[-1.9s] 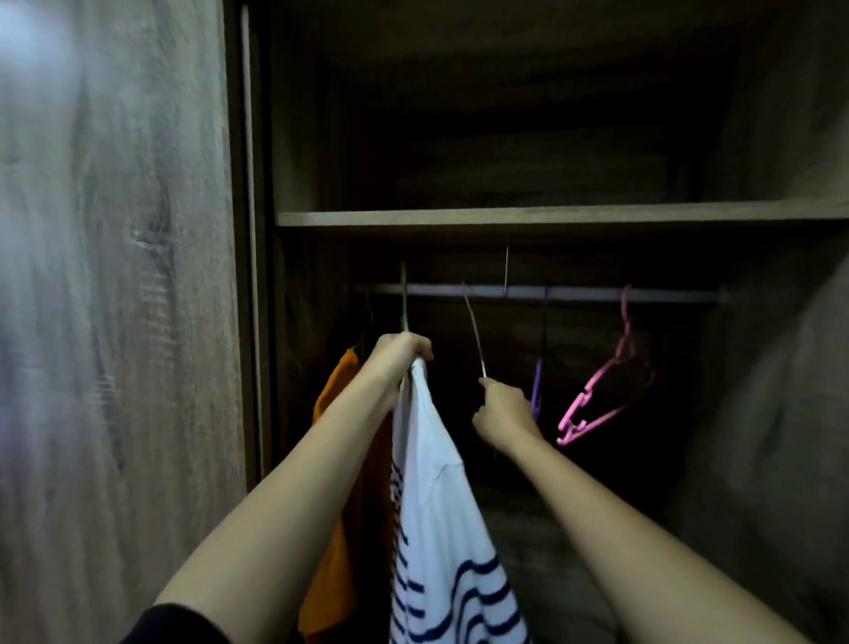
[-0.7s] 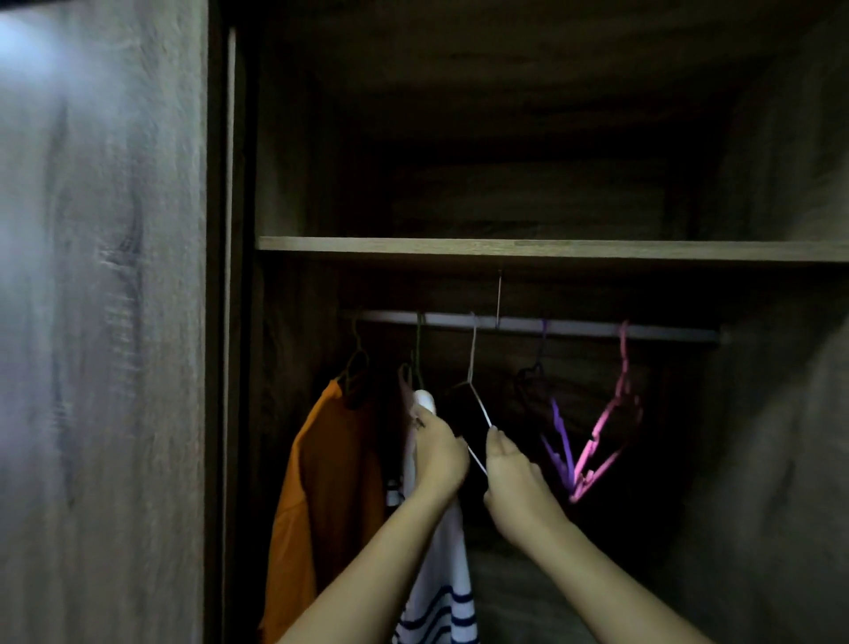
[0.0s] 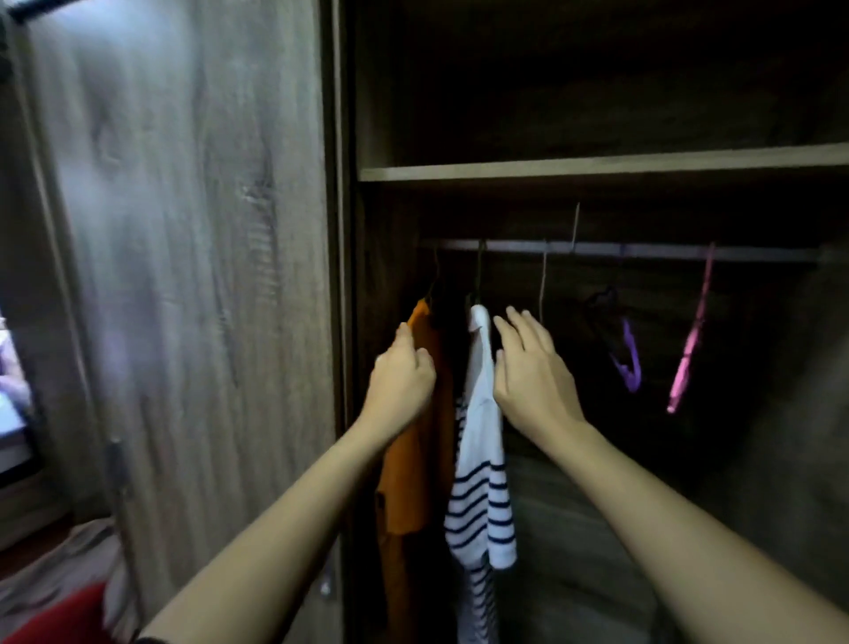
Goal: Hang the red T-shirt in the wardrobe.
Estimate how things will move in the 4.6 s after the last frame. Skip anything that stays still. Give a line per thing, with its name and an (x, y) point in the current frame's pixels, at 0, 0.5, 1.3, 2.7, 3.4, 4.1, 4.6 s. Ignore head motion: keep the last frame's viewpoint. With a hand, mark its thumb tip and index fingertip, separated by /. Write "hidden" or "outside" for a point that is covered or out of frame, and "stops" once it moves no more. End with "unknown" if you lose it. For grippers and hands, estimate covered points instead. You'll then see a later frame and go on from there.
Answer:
red polo shirt with yellow trim: (66, 621) (66, 621) outside outside outside hidden hidden
left hand: (409, 352)/(390, 322) outside outside outside outside outside outside
right hand: (493, 353)/(493, 316) (72, 540)/(102, 484) outside outside outside outside outside

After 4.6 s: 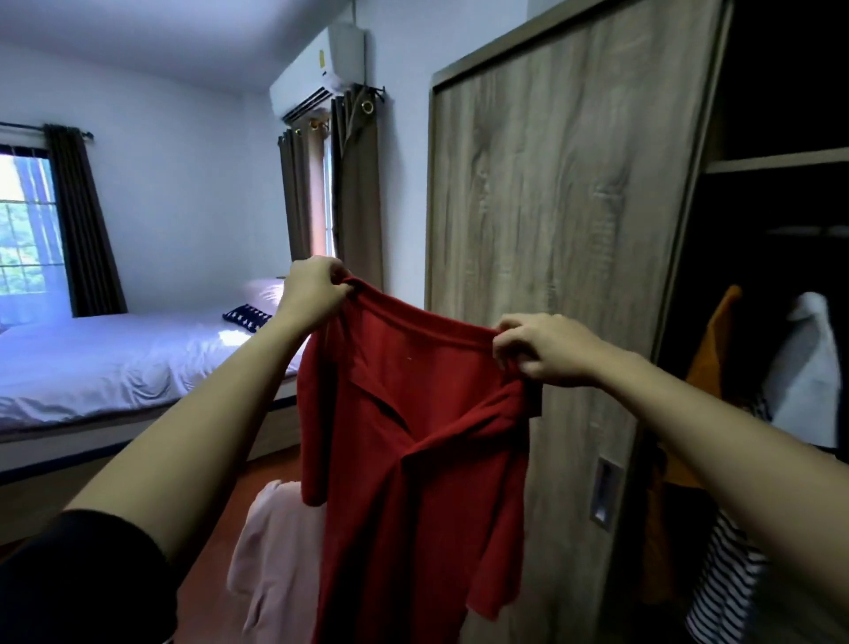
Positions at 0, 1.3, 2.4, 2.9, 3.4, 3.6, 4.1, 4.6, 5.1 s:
red polo shirt with yellow trim: (418, 485) (725, 555) outside outside outside outside outside (813, 601) (816, 534)
white wire hanger: hidden outside outside outside outside outside (679, 392) (654, 412) (755, 394)
left hand: (350, 285)/(351, 280) (655, 408)/(647, 390) outside outside outside outside (661, 380)/(674, 391) (658, 403)/(658, 415) (764, 395)/(774, 402)
right hand: (522, 357)/(496, 351) outside outside outside outside outside outside outside (812, 389)/(770, 350)

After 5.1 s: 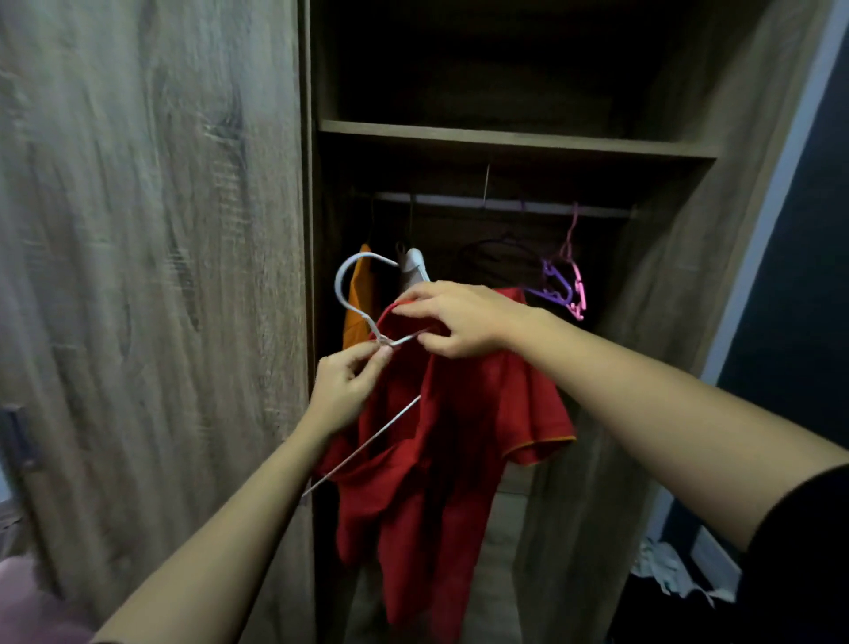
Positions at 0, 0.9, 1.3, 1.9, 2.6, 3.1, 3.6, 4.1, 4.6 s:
red polo shirt with yellow trim: (438, 451) (463, 416) (437, 425) (414, 407) (418, 454) (448, 459) (506, 453) (500, 508) (456, 499)
white wire hanger: (385, 352) (346, 314) (348, 312) (263, 330) (330, 325) (377, 323) (425, 305) (508, 342) (497, 323)
left hand: (392, 348)/(400, 352) (336, 316)/(352, 318) (334, 310)/(353, 322) (236, 330)/(267, 330) (329, 320)/(341, 317) (381, 323)/(388, 325) (439, 481)/(431, 482) (346, 442)/(335, 448) (424, 419)/(433, 391)
right hand: (420, 334)/(391, 305) (548, 267)/(543, 278) (508, 312)/(525, 302) (513, 248)/(498, 250) (444, 290)/(433, 313) (423, 318)/(404, 320) (448, 298)/(439, 284) (529, 344)/(513, 329) (510, 334)/(500, 329)

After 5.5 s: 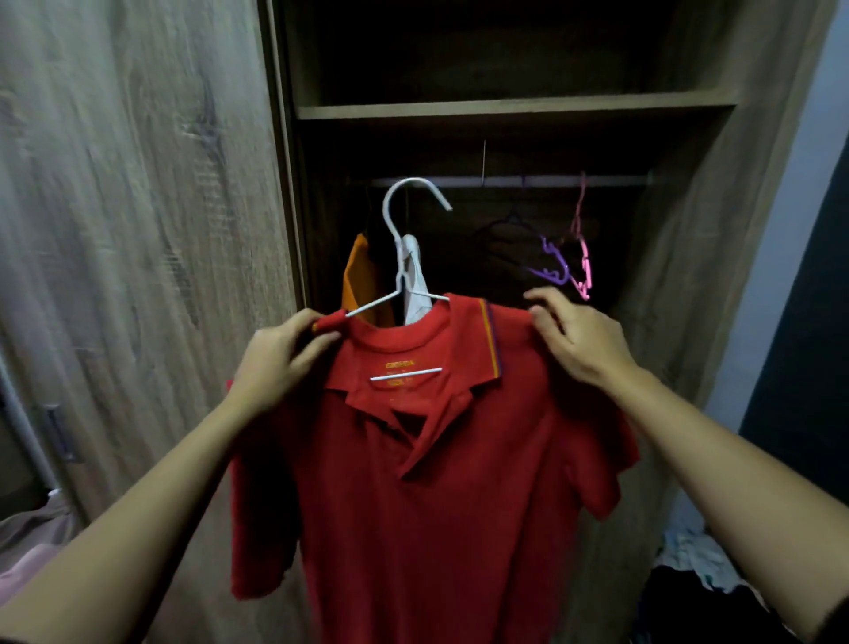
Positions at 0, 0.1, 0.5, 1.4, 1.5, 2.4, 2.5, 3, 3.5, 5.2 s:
red polo shirt with yellow trim: (424, 491) (409, 480) (392, 482) (406, 481) (408, 481) (407, 484) (401, 484) (451, 493) (444, 508) (330, 493)
white wire hanger: (402, 292) (374, 288) (359, 299) (405, 301) (406, 303) (417, 301) (403, 301) (458, 290) (446, 300) hidden
left hand: (334, 334)/(327, 331) (314, 339)/(314, 339) (305, 344)/(315, 332) (336, 338)/(339, 346) (337, 338)/(340, 345) (347, 333)/(341, 332) (339, 330)/(338, 331) (328, 406)/(330, 374) (334, 330)/(336, 309) unknown
right hand: (533, 318)/(529, 303) (543, 328)/(544, 329) (542, 336)/(559, 352) (473, 313)/(470, 305) (471, 316)/(464, 311) (459, 316)/(456, 322) (470, 326)/(474, 321) (460, 278)/(458, 292) (445, 287)/(444, 304) (498, 323)/(489, 332)

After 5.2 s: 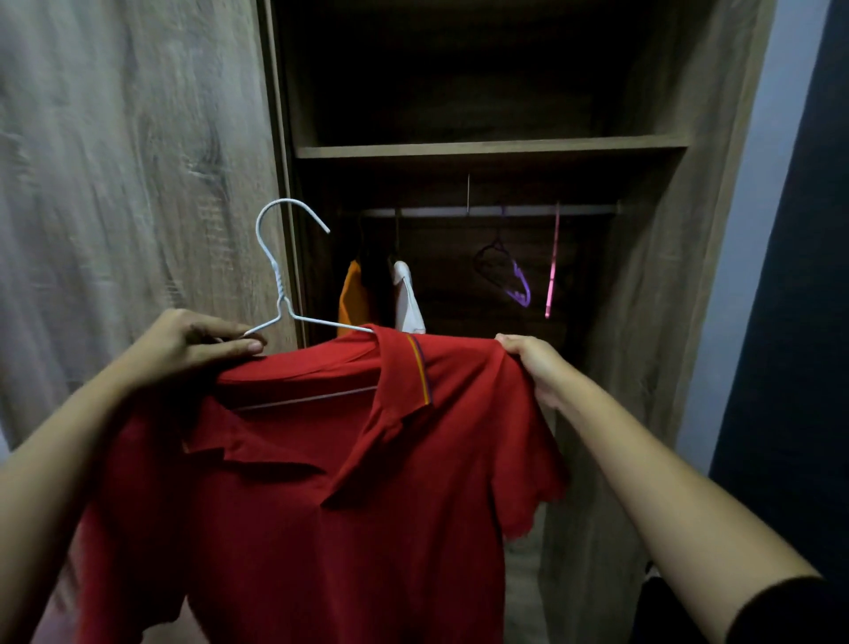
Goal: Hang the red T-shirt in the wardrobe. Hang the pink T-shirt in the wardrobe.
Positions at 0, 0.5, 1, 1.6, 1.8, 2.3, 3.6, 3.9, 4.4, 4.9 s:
white and navy striped T-shirt on hanger: (407, 305) (407, 305) (407, 305) (406, 375) (412, 364) (416, 308) outside stops
red polo shirt with yellow trim: (338, 511) (356, 512) (395, 559) (477, 418) (476, 375) (463, 328) (438, 373) hidden hidden hidden
white wire hanger: hidden (342, 322) (421, 366) (458, 303) (465, 279) (443, 236) (408, 258) hidden hidden hidden
pink polo shirt: (25, 607) (25, 607) (25, 607) (25, 607) (25, 607) (25, 607) (25, 607) (25, 607) outside outside
right hand: (490, 343)/(483, 352) (443, 348)/(434, 352) (417, 373)/(405, 381) (460, 306)/(453, 323) (465, 288)/(467, 308) (449, 240)/(450, 239) (253, 391)/(255, 394) (18, 538)/(30, 537) outside outside

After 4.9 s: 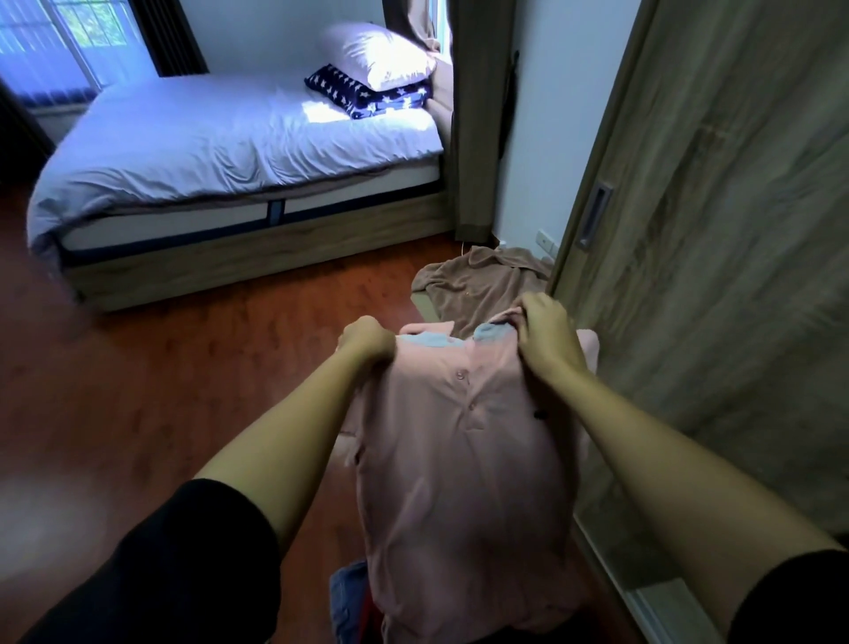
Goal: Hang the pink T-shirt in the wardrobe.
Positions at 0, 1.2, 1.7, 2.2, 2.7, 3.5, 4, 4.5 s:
pink polo shirt: (467, 478) (472, 543) outside hidden hidden hidden hidden hidden
left hand: (387, 333)/(377, 341) (390, 384)/(390, 364) (350, 372)/(364, 364) (371, 270)/(365, 312) (411, 230)/(421, 194) (532, 308)/(524, 262) (719, 152)/(735, 124) (766, 156)/(815, 128)
right hand: (521, 310)/(522, 312) (533, 338)/(538, 323) (589, 380)/(567, 356) (761, 277)/(681, 260) outside/(823, 171) outside outside outside

